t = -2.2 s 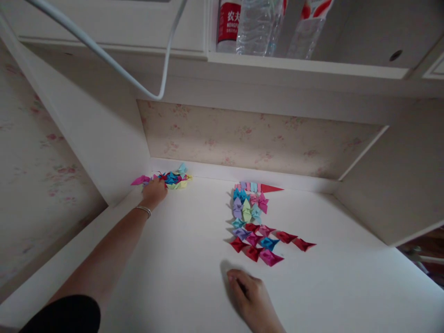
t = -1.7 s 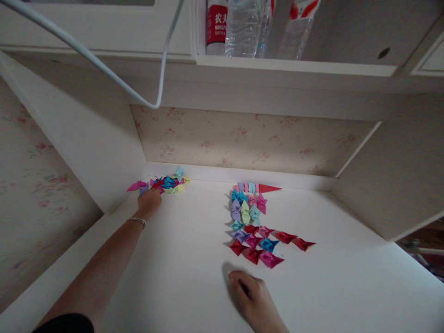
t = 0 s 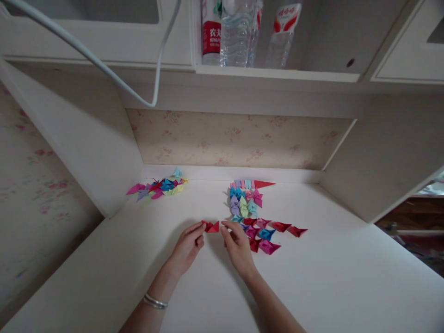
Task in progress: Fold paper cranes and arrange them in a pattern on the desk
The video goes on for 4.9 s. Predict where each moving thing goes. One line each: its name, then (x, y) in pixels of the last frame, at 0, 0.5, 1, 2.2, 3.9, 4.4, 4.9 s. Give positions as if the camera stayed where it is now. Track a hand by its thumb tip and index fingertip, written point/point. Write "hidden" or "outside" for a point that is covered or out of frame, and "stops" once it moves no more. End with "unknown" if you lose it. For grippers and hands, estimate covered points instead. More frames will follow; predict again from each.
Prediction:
red paper crane: (212, 227) (215, 230) (218, 229) (218, 229) (288, 239) (285, 242) (282, 238)
left hand: (206, 226)/(207, 225) (208, 229)/(210, 229) (209, 230)/(211, 231) (207, 229)/(209, 226) (284, 229)/(283, 232) (281, 234)/(279, 237) (276, 232)/(275, 236)
right hand: (224, 229)/(221, 223) (225, 231)/(221, 232) (228, 229)/(223, 229) (229, 228)/(224, 230) (214, 255)/(214, 254) (211, 262)/(211, 253) (212, 263)/(210, 252)

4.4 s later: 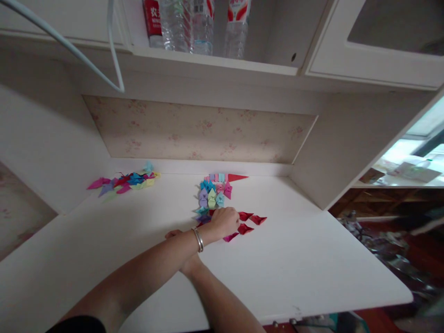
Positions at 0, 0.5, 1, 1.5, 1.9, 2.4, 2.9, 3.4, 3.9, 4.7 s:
light green paper crane: (138, 187) (138, 187) (138, 187) (138, 187) (138, 187) (135, 188) (133, 186) (143, 203) (165, 221) (166, 219)
left hand: (238, 222)/(238, 225) (234, 220)/(234, 224) (215, 216)/(211, 225) (155, 221)/(153, 229) (161, 225)/(158, 236) (163, 226)/(167, 233) (164, 230)/(169, 236) (163, 228)/(162, 237) (160, 227)/(165, 225) (157, 220)/(162, 220)
right hand: (164, 252)/(166, 243) (165, 253)/(165, 243) (168, 249)/(162, 248) (154, 208)/(151, 211) (140, 189)/(142, 184) (140, 189)/(143, 187) (138, 189)/(139, 191) (150, 204)/(150, 206) (174, 223)/(174, 225) (175, 221)/(175, 222)

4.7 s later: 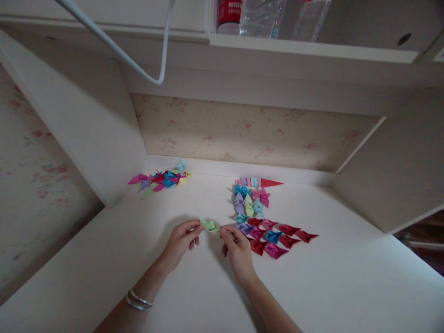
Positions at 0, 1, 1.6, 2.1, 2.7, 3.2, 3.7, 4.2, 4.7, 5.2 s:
light green paper crane: (211, 226) (211, 226) (212, 226) (210, 226) (210, 225) (213, 227) (213, 227) (226, 236) (314, 252) (310, 250)
left hand: (204, 226)/(205, 226) (205, 227)/(208, 227) (203, 226)/(204, 225) (202, 225)/(203, 225) (202, 225)/(202, 225) (204, 226)/(204, 226) (204, 226)/(204, 226) (206, 237)/(209, 238) stops
right hand: (224, 230)/(221, 231) (221, 231)/(217, 230) (220, 231)/(217, 234) (220, 231)/(217, 235) (220, 230)/(216, 234) (225, 228)/(221, 226) (226, 228)/(224, 224) (242, 237)/(236, 239) (325, 251)/(320, 252) (321, 248)/(316, 248)

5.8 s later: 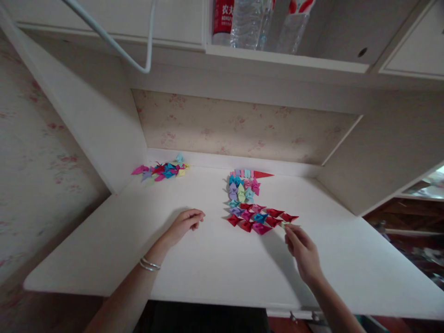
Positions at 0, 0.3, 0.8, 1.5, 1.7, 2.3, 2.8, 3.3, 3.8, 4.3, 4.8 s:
yellow-green paper crane: (181, 172) (181, 172) (181, 172) (184, 171) (186, 174) (205, 214) (209, 208) (206, 208) (206, 201) (217, 216) (218, 221)
left hand: (203, 216)/(205, 218) (199, 206)/(200, 208) (182, 183)/(183, 181) (183, 181)/(184, 177) (183, 185)/(185, 179) (198, 218)/(209, 208) (205, 217)/(214, 212) (200, 218)/(213, 213) (203, 210)/(207, 207) (211, 217)/(212, 214) (213, 221)/(215, 220)
right hand: (287, 229)/(284, 228) (221, 234)/(217, 236) (217, 237)/(212, 241) (219, 233)/(215, 238) (219, 232)/(215, 237) (220, 231)/(217, 235) (219, 232)/(215, 235) (219, 232)/(215, 235) (221, 229)/(217, 232) (229, 221)/(228, 215) (227, 221)/(223, 220)

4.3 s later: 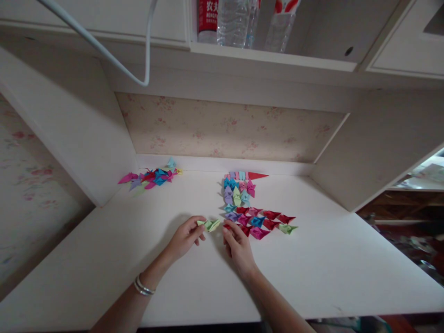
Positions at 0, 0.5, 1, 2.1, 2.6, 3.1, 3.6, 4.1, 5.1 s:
right hand: (225, 229)/(223, 222) (223, 229)/(219, 227) (225, 227)/(222, 231) (222, 229)/(218, 237) (225, 227)/(220, 233) (227, 225)/(223, 233) stops

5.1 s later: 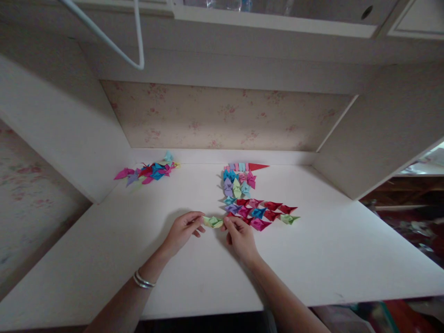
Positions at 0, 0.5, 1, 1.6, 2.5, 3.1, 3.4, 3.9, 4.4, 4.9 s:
yellow-green paper crane: (214, 222) (214, 225) (240, 239) (281, 225) (276, 226) stops
blue paper crane: (157, 172) (157, 172) (157, 172) (157, 172) (157, 172) (157, 172) (157, 174) (189, 196) (216, 214) (217, 216)
left hand: (204, 218)/(206, 216) (205, 222)/(207, 219) (231, 238)/(233, 238) (275, 226)/(275, 228) (190, 202)/(193, 204) (150, 178)/(151, 175) (152, 179)/(152, 179) (178, 201)/(179, 201) (206, 214)/(209, 215) (205, 215)/(207, 217)
right hand: (227, 218)/(224, 227) (227, 221)/(223, 229) (257, 241)/(251, 243) (296, 224)/(290, 227) (241, 262)/(237, 262) (195, 252)/(193, 258) (196, 250)/(193, 256) (211, 228)/(209, 235) (222, 217)/(219, 218) (220, 219)/(218, 228)

